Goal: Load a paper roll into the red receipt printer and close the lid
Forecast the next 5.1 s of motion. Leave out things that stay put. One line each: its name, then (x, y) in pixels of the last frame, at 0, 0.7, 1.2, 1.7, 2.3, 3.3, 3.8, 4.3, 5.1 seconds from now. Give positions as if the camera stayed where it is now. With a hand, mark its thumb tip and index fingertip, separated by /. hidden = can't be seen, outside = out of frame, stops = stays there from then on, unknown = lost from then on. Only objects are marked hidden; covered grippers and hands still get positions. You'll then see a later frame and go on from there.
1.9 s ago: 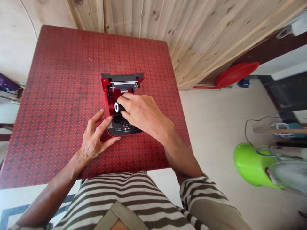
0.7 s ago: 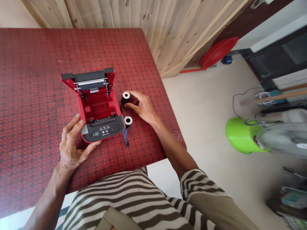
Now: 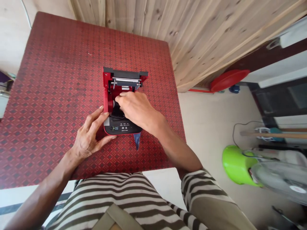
red and black receipt printer: (123, 102) (122, 102) (123, 102) (126, 105) (121, 108) (123, 112) (123, 112) (123, 106) (123, 105)
black paper roll with white end: (118, 105) (120, 106) (120, 106) (121, 115) hidden hidden hidden (123, 109) (127, 108)
left hand: (114, 136)/(107, 113) (114, 135)/(108, 113) (112, 125)/(101, 85) (122, 133)/(123, 98) (125, 134)/(123, 111) (113, 137)/(110, 123) (112, 137)/(110, 123) (114, 137)/(110, 122) (113, 137)/(108, 121)
right hand: (121, 102)/(117, 104) (118, 119)/(118, 123) (124, 112)/(118, 116) (128, 122)/(119, 120) (142, 117)/(139, 106) (146, 89)/(142, 106) (156, 86)/(130, 92) (166, 87)/(154, 90) (126, 110)/(120, 107)

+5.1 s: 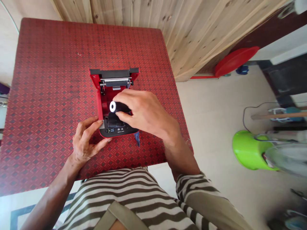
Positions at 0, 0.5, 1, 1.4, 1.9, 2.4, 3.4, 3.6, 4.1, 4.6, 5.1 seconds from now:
red and black receipt printer: (117, 103) (114, 103) (113, 103) (116, 103) (119, 103) (119, 102) (117, 104) (118, 106) (117, 109) stops
black paper roll with white end: (118, 107) (141, 98) stops
black paper roll with bluish tail: (141, 118) (141, 118) (142, 119) (153, 110) (112, 108) (114, 108) (116, 109) (118, 112) hidden hidden hidden
left hand: (110, 136)/(101, 121) (110, 136)/(101, 120) (110, 135)/(102, 120) (110, 136)/(102, 121) (110, 138)/(102, 121) (110, 138)/(102, 120) (110, 92)/(95, 51) (114, 113)/(110, 79) (122, 137)/(119, 111) (114, 137)/(108, 121) (111, 135)/(103, 125)
right hand: (118, 109)/(112, 106) (135, 101)/(139, 97) (142, 123)/(141, 116) (149, 117)/(144, 107) (117, 104)/(114, 109) (117, 103)/(115, 108) (119, 121)/(117, 123) (119, 127)/(116, 123) (127, 126)/(121, 119) (141, 113)/(138, 117) (139, 112)/(137, 121)

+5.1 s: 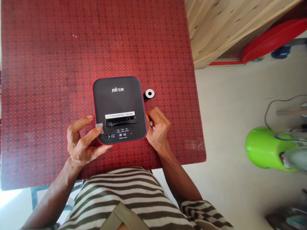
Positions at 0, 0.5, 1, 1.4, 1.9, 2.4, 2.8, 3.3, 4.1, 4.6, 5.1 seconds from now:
red and black receipt printer: (119, 111) (119, 109) (117, 102) (118, 102) (117, 102) (116, 101) (115, 101) (118, 100) (118, 100) (117, 104) (117, 109)
black paper roll with white end: (149, 95) (149, 95) (149, 95) (149, 95) (149, 95) (149, 95) (147, 95) (114, 114) (114, 107) (114, 111) (117, 111)
black paper roll with bluish tail: hidden (119, 115) (114, 108) (114, 103) (174, 120) (148, 126) stops
left hand: (111, 140)/(101, 129) (113, 141)/(100, 128) (111, 140)/(100, 128) (111, 140)/(100, 128) (112, 141)/(100, 126) (112, 139)/(101, 126) (109, 138)/(100, 126) (112, 141)/(101, 127) (112, 143)/(101, 127) (108, 145)/(96, 127) (80, 84)/(99, 65)
right hand: (145, 112)/(142, 122) (149, 111)/(145, 120) (115, 105)/(112, 106) (118, 99)/(110, 98) (160, 130)/(170, 113) (150, 134)/(147, 119) (143, 100)/(142, 92) (125, 111)/(114, 107) (121, 102)/(111, 101) (120, 122)/(118, 125) (128, 124)/(121, 123)

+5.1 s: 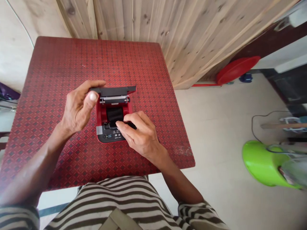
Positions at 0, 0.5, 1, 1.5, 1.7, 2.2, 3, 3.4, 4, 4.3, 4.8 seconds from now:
black paper roll with white end: (115, 115) hidden hidden hidden hidden (115, 115) (113, 112) (112, 111) (139, 103) stops
black paper roll with bluish tail: (140, 129) (140, 129) (140, 129) (140, 129) (140, 129) (140, 129) (140, 129) (140, 129) (140, 129) (140, 129) (145, 126)
left hand: (95, 93)/(104, 84) (116, 147)/(112, 116) (112, 143)/(102, 121) (107, 141)/(101, 130) (109, 141)/(101, 130) (108, 141)/(102, 129) (107, 141)/(101, 127) (107, 142)/(101, 127) (108, 140)/(102, 126) (107, 140)/(102, 125) (109, 141)/(101, 126)
right hand: (123, 125)/(117, 125) (121, 128)/(117, 121) (151, 110)/(148, 109) (146, 111)/(146, 109) (146, 112)/(145, 109) (148, 110)/(147, 109) (115, 107)/(110, 109) (117, 112)/(112, 111) (133, 107)/(139, 103) (145, 118)/(146, 112) (141, 131)/(140, 124)

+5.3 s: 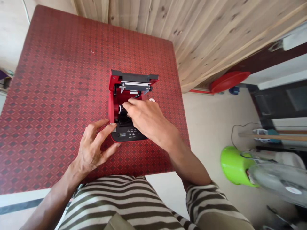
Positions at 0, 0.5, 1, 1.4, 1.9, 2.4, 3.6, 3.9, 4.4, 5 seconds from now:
red and black receipt printer: (130, 106) (130, 106) (131, 108) (130, 109) (128, 113) (129, 114) (128, 114) (127, 107) (128, 107) (125, 105)
black paper roll with bluish tail: (124, 110) (126, 112) (129, 115) (131, 114) hidden hidden hidden (134, 111) (124, 109) (153, 131)
left hand: (116, 141)/(114, 124) (117, 141)/(115, 124) (118, 144)/(116, 124) (139, 97)/(125, 58) (129, 147)/(131, 117) (126, 143)/(128, 119) (117, 141)/(112, 127) (119, 141)/(114, 128) (117, 141)/(113, 127) (116, 139)/(112, 126)
right hand: (129, 110)/(124, 111) (133, 108)/(121, 109) (132, 126)/(129, 126) (138, 124)/(134, 129) (138, 130)/(134, 127) (156, 123)/(156, 119) (164, 129)/(155, 121) (150, 116)/(143, 113) (123, 109)/(120, 111) (149, 133)/(149, 128)

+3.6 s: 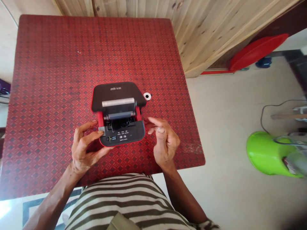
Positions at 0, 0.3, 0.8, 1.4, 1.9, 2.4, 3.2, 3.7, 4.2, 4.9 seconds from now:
red and black receipt printer: (120, 114) (118, 107) (118, 107) (115, 105) (113, 106) (118, 106) (120, 106) (120, 107) (115, 109) (118, 115)
black paper roll with white end: (147, 97) (147, 97) (147, 97) (147, 97) (147, 97) (149, 117) (115, 110) (114, 113) (114, 114) hidden
black paper roll with bluish tail: hidden (116, 114) (114, 110) (148, 129) stops
left hand: (111, 143)/(101, 132) (113, 144)/(102, 132) (111, 144)/(100, 133) (110, 141)/(100, 131) (110, 141)/(100, 131) (112, 143)/(102, 131) (110, 145)/(102, 132) (111, 145)/(101, 132) (89, 108)/(67, 64) (118, 148)/(114, 122)
right hand: (158, 128)/(148, 119) (137, 116)/(127, 114) (114, 109)/(112, 113) (146, 132)/(145, 126) (153, 107)/(152, 96) (145, 126)/(134, 110) (117, 106)/(113, 109) (119, 127)/(116, 128) (123, 123)/(117, 125) (131, 132)/(120, 131)

